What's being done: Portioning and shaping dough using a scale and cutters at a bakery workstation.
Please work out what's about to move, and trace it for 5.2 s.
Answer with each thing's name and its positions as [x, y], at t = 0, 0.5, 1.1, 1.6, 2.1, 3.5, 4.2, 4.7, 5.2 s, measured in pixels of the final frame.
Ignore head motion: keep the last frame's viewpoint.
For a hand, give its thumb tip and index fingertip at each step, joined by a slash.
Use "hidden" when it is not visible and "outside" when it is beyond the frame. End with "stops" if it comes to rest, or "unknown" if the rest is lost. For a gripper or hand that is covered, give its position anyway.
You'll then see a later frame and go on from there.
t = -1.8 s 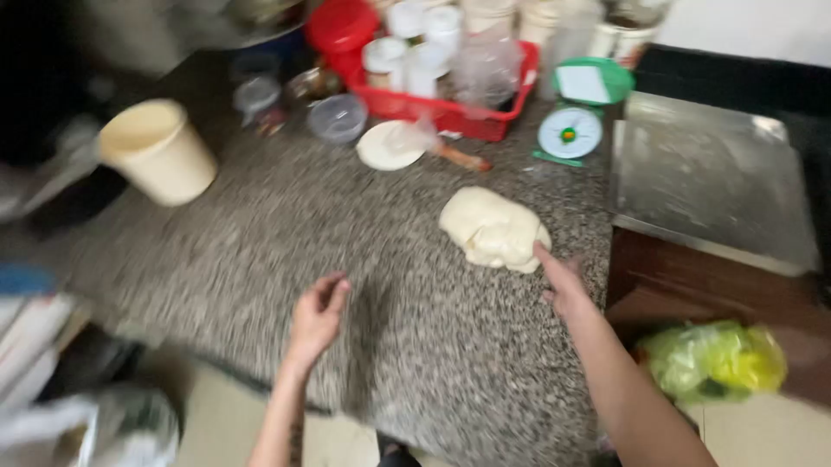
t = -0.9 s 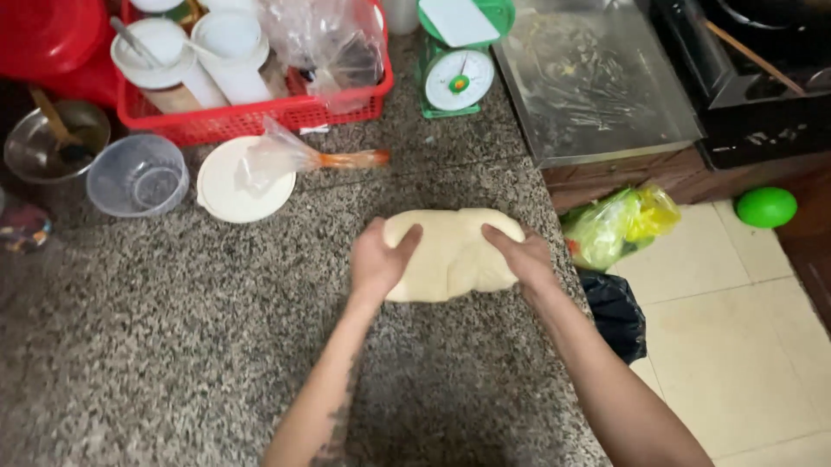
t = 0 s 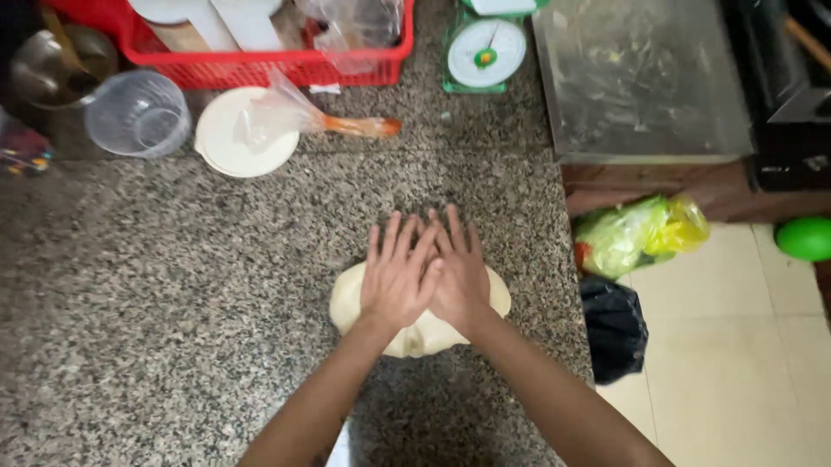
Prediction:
large dough mass: [419, 307] [418, 300] [415, 307] [412, 301] [406, 304] [421, 297] [421, 297] [422, 305] [401, 316]
white plastic dough scraper: [503, 5] [503, 5] [503, 5] [503, 5] [503, 5] outside [419, 159] [509, 344] [501, 331]
left hand: [438, 262]/[434, 224] [428, 257]/[401, 208] [426, 228]/[413, 209] [397, 275]/[379, 230] [390, 254]/[383, 232] outside/[463, 34] [358, 160]/[361, 134] [464, 322]/[477, 297] [472, 309]/[477, 280]
right hand: [413, 262]/[414, 218] [421, 252]/[437, 207] [383, 298]/[379, 253] [383, 272]/[390, 232] [450, 284]/[453, 249] [503, 325]/[535, 295] [500, 322]/[529, 295] [462, 343]/[507, 328] [448, 338]/[495, 323]

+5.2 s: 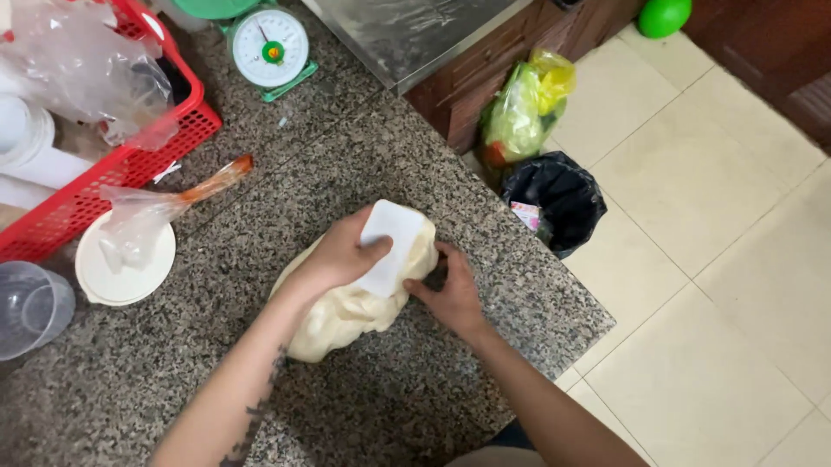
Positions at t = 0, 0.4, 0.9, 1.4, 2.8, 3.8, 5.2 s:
large dough mass: [348, 292] [352, 267] [353, 271] [349, 278] [348, 273] [353, 272] [361, 269]
white plastic dough scraper: [390, 246] [429, 246] [436, 252] [441, 259] [416, 228] [411, 289] [361, 316]
long dough strip: hidden hidden hidden hidden [422, 294] [424, 308] [404, 350]
left hand: [391, 246]/[385, 221] [415, 270]/[419, 239] [422, 270]/[432, 242] [426, 268]/[439, 246] [414, 246]/[409, 234] [403, 296]/[410, 281] [364, 325]/[351, 315]
right hand: [403, 282]/[436, 244] [415, 269]/[440, 240] [422, 269]/[437, 254] [422, 281]/[432, 263] [412, 294]/[447, 252] [396, 328]/[416, 300] [374, 401]/[369, 373]

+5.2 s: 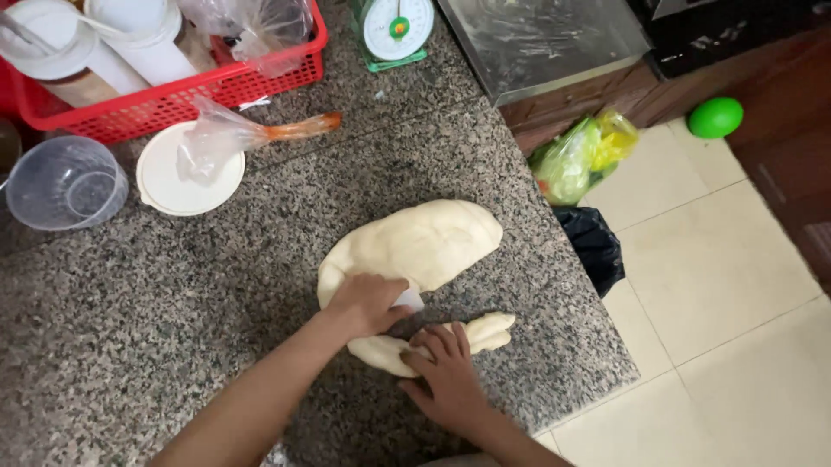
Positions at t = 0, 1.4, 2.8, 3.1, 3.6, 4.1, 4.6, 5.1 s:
white plastic dough scraper: [406, 300] [216, 395] [216, 395] [216, 395] [227, 376] [229, 382] [273, 402] [343, 379]
green kitchen scale: [395, 26] [395, 26] outside [429, 77] [410, 145] [388, 141] stops
left hand: [404, 310]/[392, 297] [421, 392]/[385, 334] [358, 286]/[337, 265] [313, 323]/[287, 307] [260, 379]/[206, 365] [267, 395]/[200, 403] [271, 405]/[254, 418] [366, 392]/[343, 370]
right hand: [401, 384]/[403, 356] [469, 381]/[446, 311] outside [466, 64]/[471, 36] [445, 140]/[440, 111] [473, 153]/[458, 150] [425, 266]/[414, 249] [392, 383]/[373, 346]

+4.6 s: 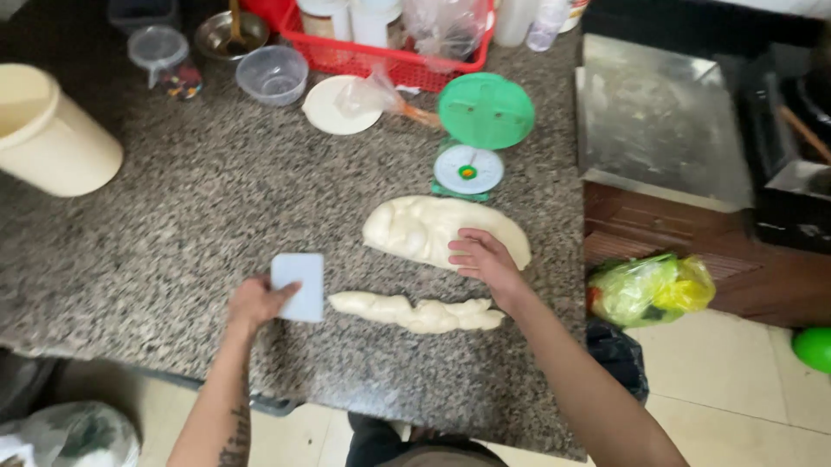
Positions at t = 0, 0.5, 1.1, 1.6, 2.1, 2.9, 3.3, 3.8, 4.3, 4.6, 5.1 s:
white plastic dough scraper: [299, 287] [360, 283] [349, 279] [394, 288] [362, 323] [345, 284] [345, 285] [358, 311] [391, 295] [392, 264] [342, 317]
long dough strip: [415, 311] [443, 302] [437, 302] [451, 308] [458, 298] [453, 310] stops
small dough piece: hidden hidden hidden [364, 283] [364, 283] [510, 119] [509, 117] [484, 114] [419, 228] [417, 234] [362, 273]
left hand: [297, 287]/[278, 293] [368, 306]/[362, 284] [352, 307]/[346, 290] [388, 317]/[388, 304] [352, 348]/[350, 326] [337, 311]/[333, 291] [341, 309]/[332, 286] [357, 333]/[344, 314] [398, 320]/[394, 297] [382, 282]/[389, 271] [328, 341]/[333, 317]
right hand: [464, 240]/[463, 231] [388, 318]/[391, 286] [393, 314]/[392, 291] [409, 316]/[396, 304] [382, 302]/[371, 253] [513, 131]/[533, 76] [528, 127]/[548, 79] [476, 127]/[494, 110] [423, 221]/[417, 214] [419, 224]/[416, 221] [368, 279]/[356, 259]

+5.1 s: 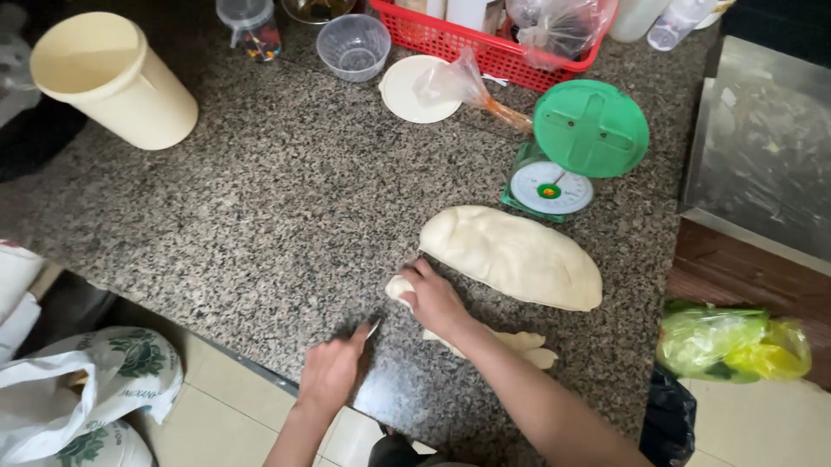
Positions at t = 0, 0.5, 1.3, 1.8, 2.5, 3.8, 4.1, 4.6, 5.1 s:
white plastic dough scraper: [373, 330] [378, 305] [375, 301] [375, 311] [363, 337] [461, 335] [463, 334] [447, 340] [386, 331]
long dough strip: [500, 345] [500, 345] [500, 345] [500, 345] [500, 345] [490, 344] [507, 347] [507, 354] [512, 357]
small dough piece: [401, 288] [496, 213] [590, 160] [592, 163] [476, 124] [347, 216] stops
small dough piece: hidden hidden hidden hidden hidden [442, 324] [442, 324] [442, 324] [451, 296]
left hand: [354, 352]/[364, 326] [367, 330]/[368, 309] [363, 325]/[361, 302] [365, 333]/[364, 303] [356, 363]/[349, 337] [453, 369]/[453, 343] [455, 371]/[456, 341] [429, 360]/[434, 327] [373, 359]/[370, 335]
right hand: [407, 295]/[398, 272] [496, 235]/[511, 211] [623, 164]/[636, 152] [618, 153]/[639, 145] [491, 130]/[489, 92] [467, 354]/[467, 336] [471, 359]/[461, 340] [459, 358]/[462, 332] [440, 307]/[439, 283]

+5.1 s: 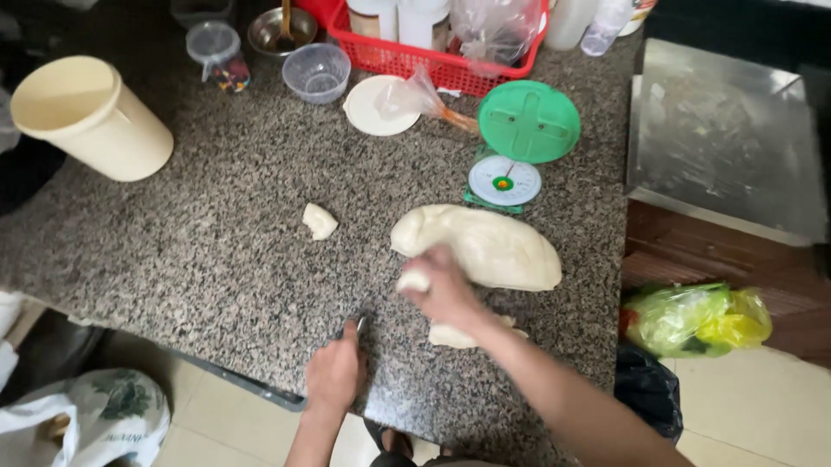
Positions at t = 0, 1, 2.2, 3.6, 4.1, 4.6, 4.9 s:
white plastic dough scraper: [360, 326] [367, 306] [503, 321] [327, 361] [340, 351] [376, 301] [387, 291]
long dough strip: [465, 333] [465, 333] [465, 333] [465, 333] [430, 328] [399, 305] [405, 302]
small dough piece: [414, 280] [538, 143] [542, 335] [280, 244] stops
left hand: [349, 353]/[345, 331] [355, 328]/[351, 303] [512, 347]/[496, 322] [325, 365]/[311, 346] [339, 354]/[330, 335] [381, 329]/[371, 306] [384, 323]/[381, 305]
right hand: [406, 292]/[403, 270] [564, 138]/[598, 102] [544, 338]/[544, 320] [308, 262]/[307, 221] [429, 344]/[446, 324] [399, 328]/[423, 278] [407, 321]/[409, 298]

